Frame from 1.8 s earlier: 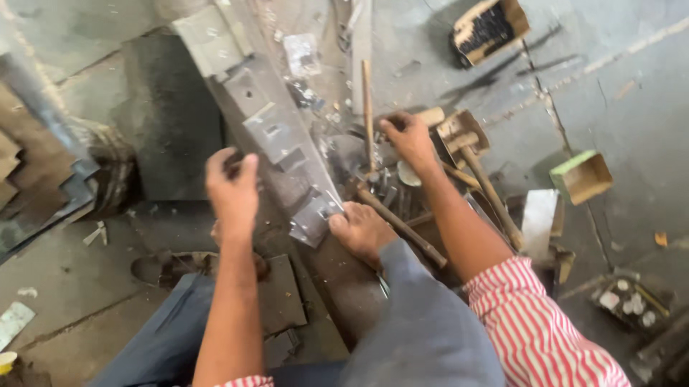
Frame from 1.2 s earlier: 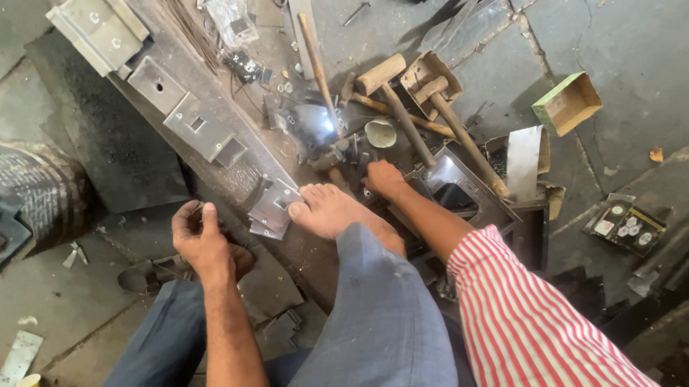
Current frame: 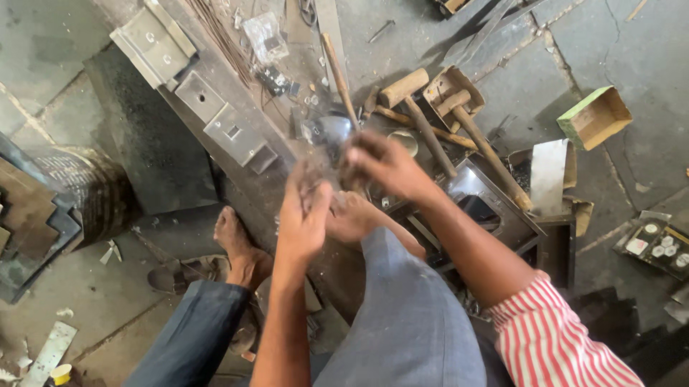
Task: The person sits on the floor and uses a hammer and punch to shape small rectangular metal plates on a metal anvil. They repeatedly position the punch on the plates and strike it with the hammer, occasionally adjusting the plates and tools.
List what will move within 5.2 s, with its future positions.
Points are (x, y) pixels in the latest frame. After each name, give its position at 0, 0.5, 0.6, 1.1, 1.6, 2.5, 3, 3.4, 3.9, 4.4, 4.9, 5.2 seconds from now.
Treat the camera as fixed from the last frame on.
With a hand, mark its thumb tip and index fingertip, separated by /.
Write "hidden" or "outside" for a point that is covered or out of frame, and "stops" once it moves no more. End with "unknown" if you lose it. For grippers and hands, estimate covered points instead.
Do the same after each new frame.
heavy steel-headed hammer with wooden handle: (360, 197) (350, 200) (349, 200) (390, 173) (314, 177) (298, 180) (332, 179) (318, 183) (332, 183) (339, 178) (343, 168) (332, 159)
small nail-like steel punch: hidden (219, 171) (229, 162) (239, 163) (253, 163) (258, 161) (265, 159) (253, 157) (243, 165) (254, 160) (194, 153) (233, 153)
small slotted metal plate: (234, 133) (234, 133) (234, 133) (234, 133) (234, 133) (234, 133) (234, 133) (248, 146) (265, 163) (251, 145) (225, 159) (225, 159)
left hand: (319, 193)/(307, 172) (235, 173)/(230, 163) (242, 163)/(237, 154) (251, 164)/(246, 159) (258, 164)/(252, 156) (266, 166)/(260, 157) (269, 160)/(258, 149) (260, 159)/(249, 147) (243, 160)/(237, 160) (259, 153)/(256, 159) (205, 157)/(209, 146) (246, 149)/(243, 151)
right hand: (363, 150)/(357, 151) (333, 224)/(337, 222) (343, 222)/(347, 216) (412, 194)/(417, 161) (394, 210)/(388, 194) (389, 191)/(385, 170) (391, 188)/(402, 184) (371, 192)/(379, 181) (381, 192)/(385, 184) (385, 194)/(405, 203) (388, 191)/(408, 198) (387, 185)/(397, 188)

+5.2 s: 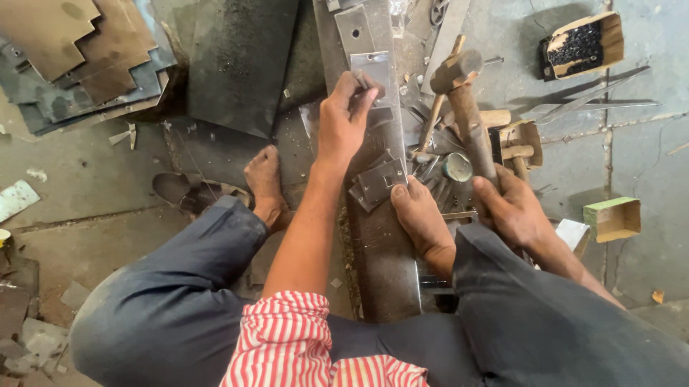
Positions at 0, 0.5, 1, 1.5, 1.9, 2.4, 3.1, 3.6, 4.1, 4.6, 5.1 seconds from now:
heavy steel-headed hammer with wooden handle: (474, 131) (471, 124) (470, 133) (516, 117) (518, 109) (439, 145) (423, 163) (468, 150) (482, 147) (483, 145) (489, 133)
small nail-like steel punch: (362, 86) (378, 96) (380, 99) (378, 104) (378, 100) (380, 96) (327, 96) (361, 171) (353, 158) (324, 56) (324, 26)
small slotted metal plate: (371, 75) (371, 75) (371, 75) (371, 75) (371, 75) (371, 75) (366, 102) (377, 133) stops
small slotted metal plate: (381, 181) (381, 181) (381, 181) (381, 181) (381, 181) (381, 181) (381, 181) (386, 184) (391, 158) (362, 29) (338, 45)
left hand: (376, 88)/(371, 89) (384, 96)/(380, 90) (383, 102)/(380, 93) (379, 113)/(377, 101) (379, 109)/(377, 98) (383, 98)/(380, 77) (344, 100)/(332, 94) (382, 171)/(370, 164) (366, 161)/(363, 157) (352, 57)/(348, 64) (337, 42)/(334, 32)
right hand: (478, 181)/(477, 190) (481, 182)/(478, 182) (483, 193)/(477, 173) (480, 189)/(487, 179) (497, 187)/(491, 177) (453, 184)/(459, 184) (440, 199)/(441, 200) (469, 189)/(477, 200) (480, 187)/(480, 192) (479, 187)/(478, 191) (486, 178)/(486, 189)

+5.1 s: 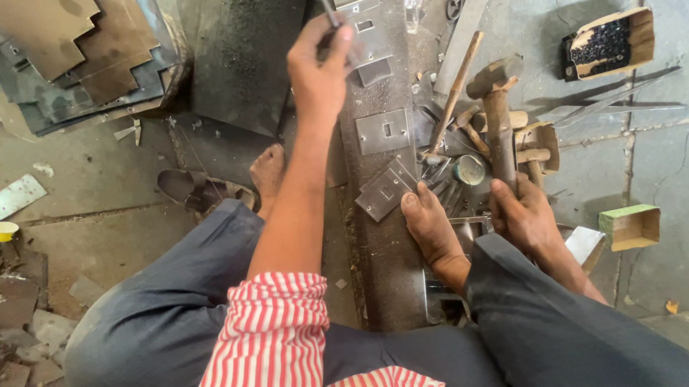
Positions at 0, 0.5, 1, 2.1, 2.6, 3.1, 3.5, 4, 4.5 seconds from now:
heavy steel-headed hammer with wooden handle: (501, 134) (485, 120) (552, 92) (432, 99) (427, 102) (452, 104) (460, 102) (489, 89) (577, 71)
small nail-like steel punch: (332, 16) (353, 35) (373, 43) (366, 38) (362, 36) (323, 29) (341, 59) (349, 23) (367, 47)
small slotted metal plate: (367, 30) (367, 30) (367, 30) (367, 30) (367, 30) (342, 41) (346, 38) (350, 47) (350, 47)
left hand: (345, 33)/(342, 22) (368, 38)/(367, 35) (380, 56)/(374, 44) (373, 44)/(368, 22) (371, 36)/(367, 14) (338, 28)/(333, 37) (359, 53)/(344, 53) (351, 28)/(351, 22) (368, 50)/(366, 40)
right hand: (495, 181)/(494, 192) (487, 175)/(489, 180) (497, 160)/(494, 165) (444, 147)/(447, 156) (436, 140)/(440, 156) (454, 147)/(463, 167) (463, 146)/(472, 167) (479, 149)/(480, 143) (509, 141)/(508, 145)

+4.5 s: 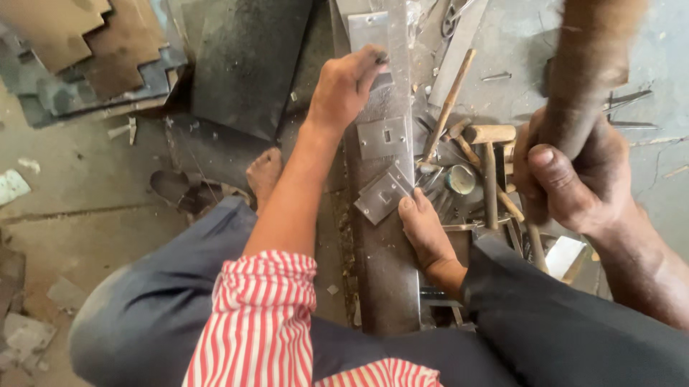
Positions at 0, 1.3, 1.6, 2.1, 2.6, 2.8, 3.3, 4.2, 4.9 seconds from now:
heavy steel-headed hammer with wooden handle: (576, 86) (438, 132) (447, 131) (455, 134) (468, 138) (466, 136) (459, 144) (461, 159) (467, 134)
small nail-like steel punch: (380, 60) (390, 84) (398, 75) (355, 51) (373, 133) (361, 161) (334, 198) (334, 47) (358, 46)
small slotted metal plate: (369, 39) (369, 39) (369, 39) (369, 39) (397, 143) (382, 129) stops
small slotted metal plate: (381, 196) (381, 196) (381, 196) (381, 196) (381, 196) (381, 196) (352, 206) (363, 42) (352, 41)
left hand: (381, 63)/(380, 54) (394, 81)/(395, 61) (401, 79)/(402, 60) (374, 56)/(374, 44) (374, 140)/(370, 131) (370, 168)/(358, 157) (344, 206)/(334, 196) (350, 52)/(337, 58) (370, 54)/(367, 45)
right hand: (515, 147)/(513, 152) (446, 169)/(451, 173) (450, 169)/(456, 172) (461, 170)/(464, 178) (467, 178)/(469, 182) (465, 171)/(468, 186) (459, 175)/(458, 185) (462, 185)/(468, 188) (471, 176)/(473, 184)

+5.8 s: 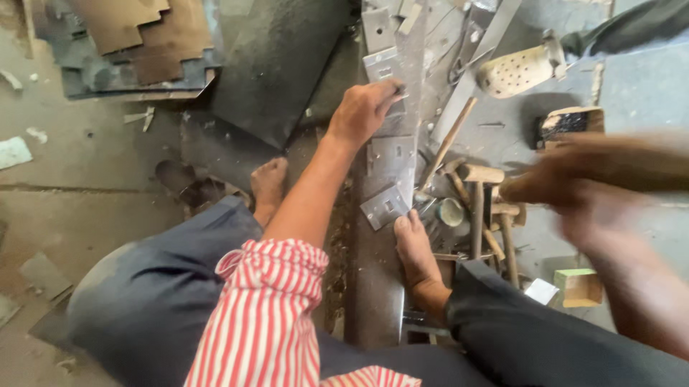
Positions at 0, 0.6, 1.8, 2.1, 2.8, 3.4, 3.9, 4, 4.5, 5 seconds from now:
heavy steel-headed hammer with wooden handle: (614, 163) (439, 123) (451, 149) (454, 146) (486, 115) (641, 186) (504, 121) (452, 133) (434, 124) (452, 138)
small nail-like steel punch: (398, 89) (397, 74) (368, 87) (331, 65) (389, 81) (391, 90) (395, 90) (388, 86) (391, 78) (353, 82)
small slotted metal plate: (384, 69) (384, 69) (387, 69) (380, 68) (380, 68) (380, 68) (380, 68) (380, 68) (380, 68) (379, 86)
left hand: (396, 99)/(398, 87) (399, 79)/(399, 64) (382, 83)/(368, 89) (345, 70)/(344, 70) (393, 84)/(391, 74) (389, 93)/(390, 81) (392, 93)/(392, 80) (393, 93)/(393, 78) (394, 76)/(394, 64) (363, 87)/(351, 79)
right hand: (485, 172)/(488, 174) (445, 162)/(450, 170) (451, 179)/(453, 192) (453, 178)/(458, 193) (490, 169)/(487, 181) (481, 184)/(484, 192) (484, 168)/(486, 168) (471, 172)/(474, 169) (440, 158)/(447, 166) (452, 171)/(455, 186)

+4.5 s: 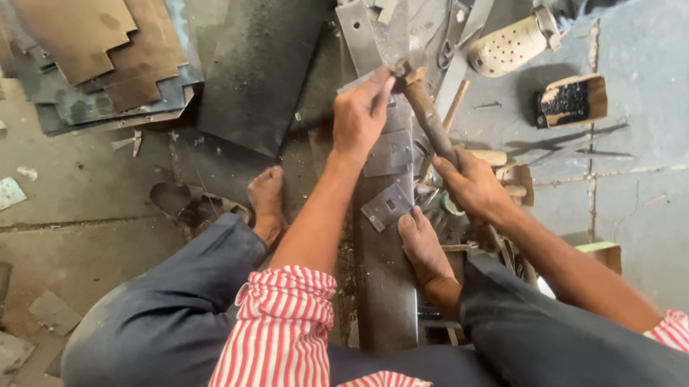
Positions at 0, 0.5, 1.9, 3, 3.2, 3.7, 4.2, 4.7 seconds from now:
heavy steel-headed hammer with wooden handle: (433, 127) (452, 139) (473, 156) (569, 97) (477, 123) (475, 126) (429, 129) (441, 130)
small nail-like steel punch: (388, 82) (349, 87) (348, 70) (380, 76) (381, 85) (383, 91) (383, 74) (358, 80)
small slotted metal plate: (361, 88) (375, 91) (381, 155) stops
small slotted metal plate: (386, 206) (386, 206) (381, 54) (363, 73) stops
left hand: (391, 80)/(390, 68) (358, 91)/(346, 84) (372, 81)/(355, 85) (383, 82)/(381, 69) (380, 90)/(383, 75) (379, 97)/(383, 80) (384, 83)/(382, 67) (365, 71)/(366, 64)
right hand: (440, 161)/(447, 168) (453, 174)/(456, 187) (469, 187)/(470, 200) (537, 172)/(528, 184) (489, 166)/(487, 175) (467, 172)/(474, 179) (441, 167)/(446, 164) (442, 166)/(446, 177)

